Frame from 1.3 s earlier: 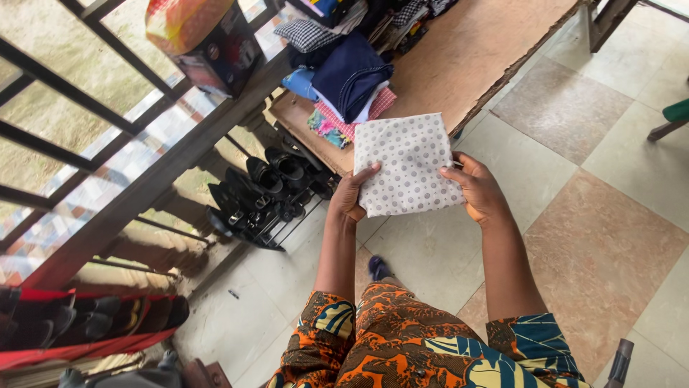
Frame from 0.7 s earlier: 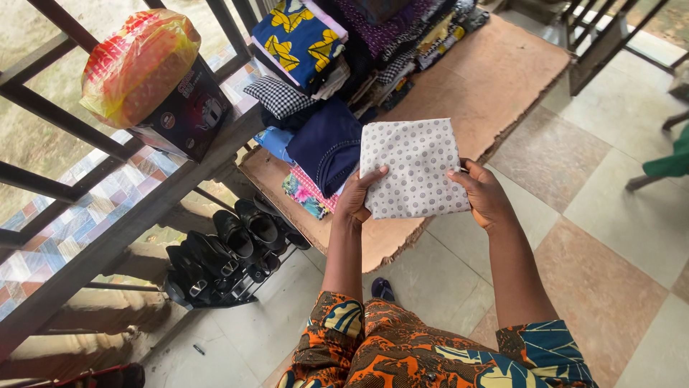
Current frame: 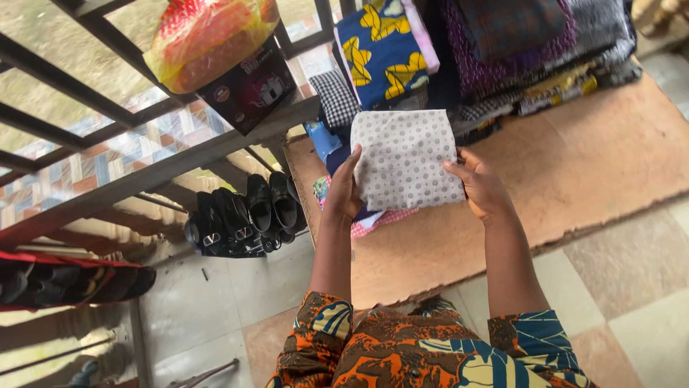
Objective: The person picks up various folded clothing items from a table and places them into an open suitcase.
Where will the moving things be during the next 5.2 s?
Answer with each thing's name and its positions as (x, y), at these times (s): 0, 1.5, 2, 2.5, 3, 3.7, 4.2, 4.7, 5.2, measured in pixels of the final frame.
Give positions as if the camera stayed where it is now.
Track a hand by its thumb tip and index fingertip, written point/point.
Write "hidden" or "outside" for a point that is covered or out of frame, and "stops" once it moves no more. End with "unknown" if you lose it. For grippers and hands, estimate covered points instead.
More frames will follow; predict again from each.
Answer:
white dotted folded cloth: (405, 160) (396, 40) stops
left hand: (360, 151)/(371, 153) (287, 192)/(286, 185) (193, 384)/(192, 371) outside outside outside outside outside outside
right hand: (446, 164)/(439, 151) (287, 199)/(280, 187) outside outside outside outside outside outside outside

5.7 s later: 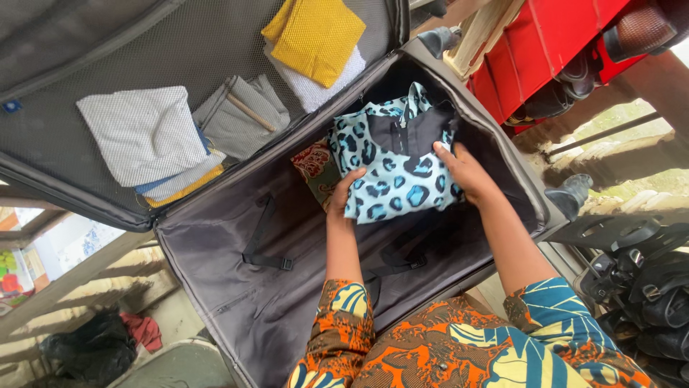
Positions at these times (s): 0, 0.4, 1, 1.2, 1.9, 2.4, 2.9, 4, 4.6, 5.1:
blue leopard-print garment: (396, 160) (419, 159) (560, 228) (635, 307) outside outside outside outside outside hidden
left hand: (361, 172)/(368, 164) (388, 168)/(398, 164) (653, 247)/(643, 242) outside outside outside unknown
right hand: (437, 145)/(444, 145) (492, 153)/(465, 160) outside outside outside outside unknown

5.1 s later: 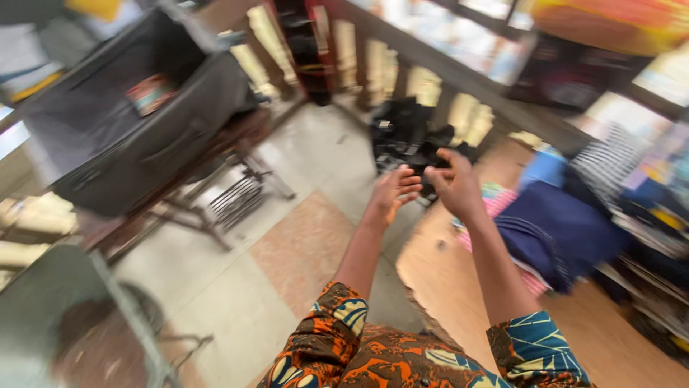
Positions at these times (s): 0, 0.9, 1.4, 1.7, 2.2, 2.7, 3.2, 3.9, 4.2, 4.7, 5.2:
red and light blue paisley cloth: (151, 95) (151, 95) (151, 95) (151, 95) (151, 95) (145, 112) (132, 100) (169, 111) (250, 157) (343, 298) (417, 350)
left hand: (403, 167)/(412, 173) (162, 237)/(176, 232) (89, 188)/(107, 185) (69, 163)/(85, 160) (89, 140)/(103, 139) (90, 120)/(99, 125) (90, 96)/(96, 92) (96, 86)/(118, 82) (196, 132)/(216, 133) (315, 267)/(328, 272) (413, 313)/(419, 321)
right hand: (428, 169)/(440, 149) (159, 250)/(160, 237) (89, 193)/(88, 184) (70, 156)/(75, 152) (77, 134)/(86, 125) (75, 102)/(89, 96) (80, 83)/(106, 89) (122, 98)/(137, 92) (208, 165)/(225, 157) (322, 338)/(335, 326) outside/(420, 386)

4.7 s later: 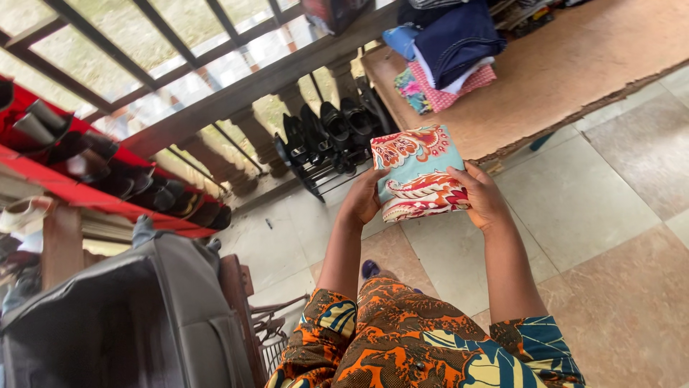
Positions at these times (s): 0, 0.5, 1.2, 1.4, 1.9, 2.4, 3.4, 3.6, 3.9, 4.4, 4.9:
red and light blue paisley cloth: (420, 174) (486, 125) (453, 48) (462, 12) (467, 10) stops
purple beaded lace garment: hidden hidden outside outside outside outside outside outside outside outside (553, 85)
left hand: (385, 169)/(393, 164) (452, 110)/(460, 112) (423, 29)/(430, 29) outside (482, 26)/(459, 11) (538, 20)/(518, 15) outside outside outside outside outside/(516, 26)
right hand: (451, 168)/(444, 164) (522, 122)/(512, 119) (479, 55)/(476, 58) (474, 38)/(471, 41) (524, 31)/(514, 37) (556, 27)/(543, 35) outside outside outside outside outside

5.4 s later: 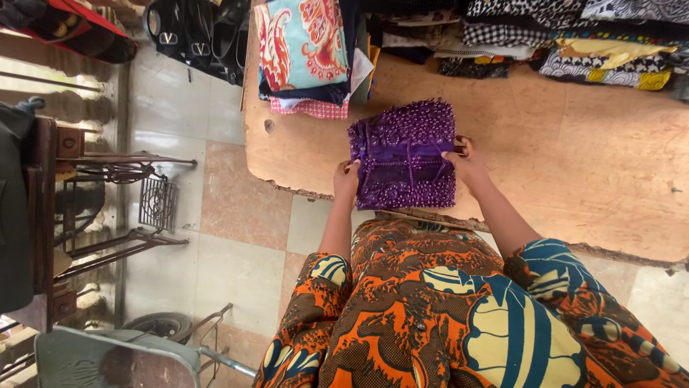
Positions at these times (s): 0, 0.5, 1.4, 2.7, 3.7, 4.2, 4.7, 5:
purple beaded lace garment: (404, 156) (384, 163) (407, 161) (471, 157) (514, 146) (523, 152) (489, 148) (484, 147)
left hand: (357, 162)/(351, 163) (354, 176)/(325, 166) (473, 209)/(468, 165) (441, 177)/(433, 161) (427, 153)/(394, 134) (406, 148)/(397, 139) (294, 153)/(280, 155) (374, 171)/(355, 144)
right hand: (445, 154)/(457, 139) (405, 188)/(415, 166) (475, 166)/(470, 154) (519, 186)/(534, 151) (600, 181)/(628, 143) (608, 185)/(637, 146) (612, 183)/(647, 141) (609, 182)/(641, 145)

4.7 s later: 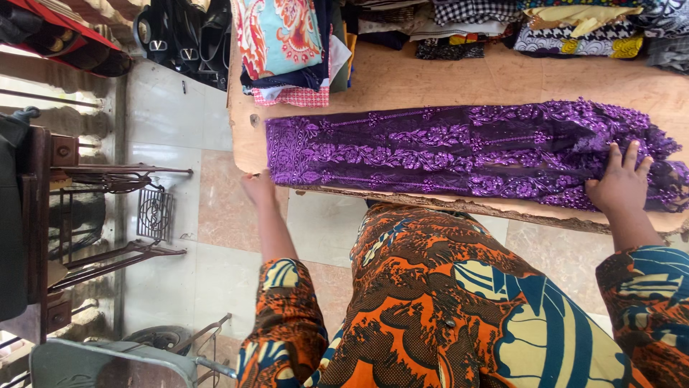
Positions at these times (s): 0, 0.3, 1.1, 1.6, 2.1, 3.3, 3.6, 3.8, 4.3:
purple beaded lace garment: (468, 153) (467, 153) (469, 159) (476, 173) (462, 174) (443, 171) (432, 178) stops
left hand: (267, 165)/(254, 169) (351, 180)/(329, 154) (468, 185)/(454, 152) (519, 193)/(527, 152) (539, 219)/(568, 186) (486, 169)/(492, 172) (490, 180)/(476, 174) (492, 182)/(477, 160) (486, 193)/(489, 163)
right hand: (587, 179)/(617, 135) (584, 178)/(611, 139) (659, 125)/(656, 116) (597, 213)/(601, 206) (611, 190)/(666, 173) (517, 195)/(531, 157) (533, 183)/(537, 157) (518, 180)/(527, 154) (540, 182)/(569, 166)

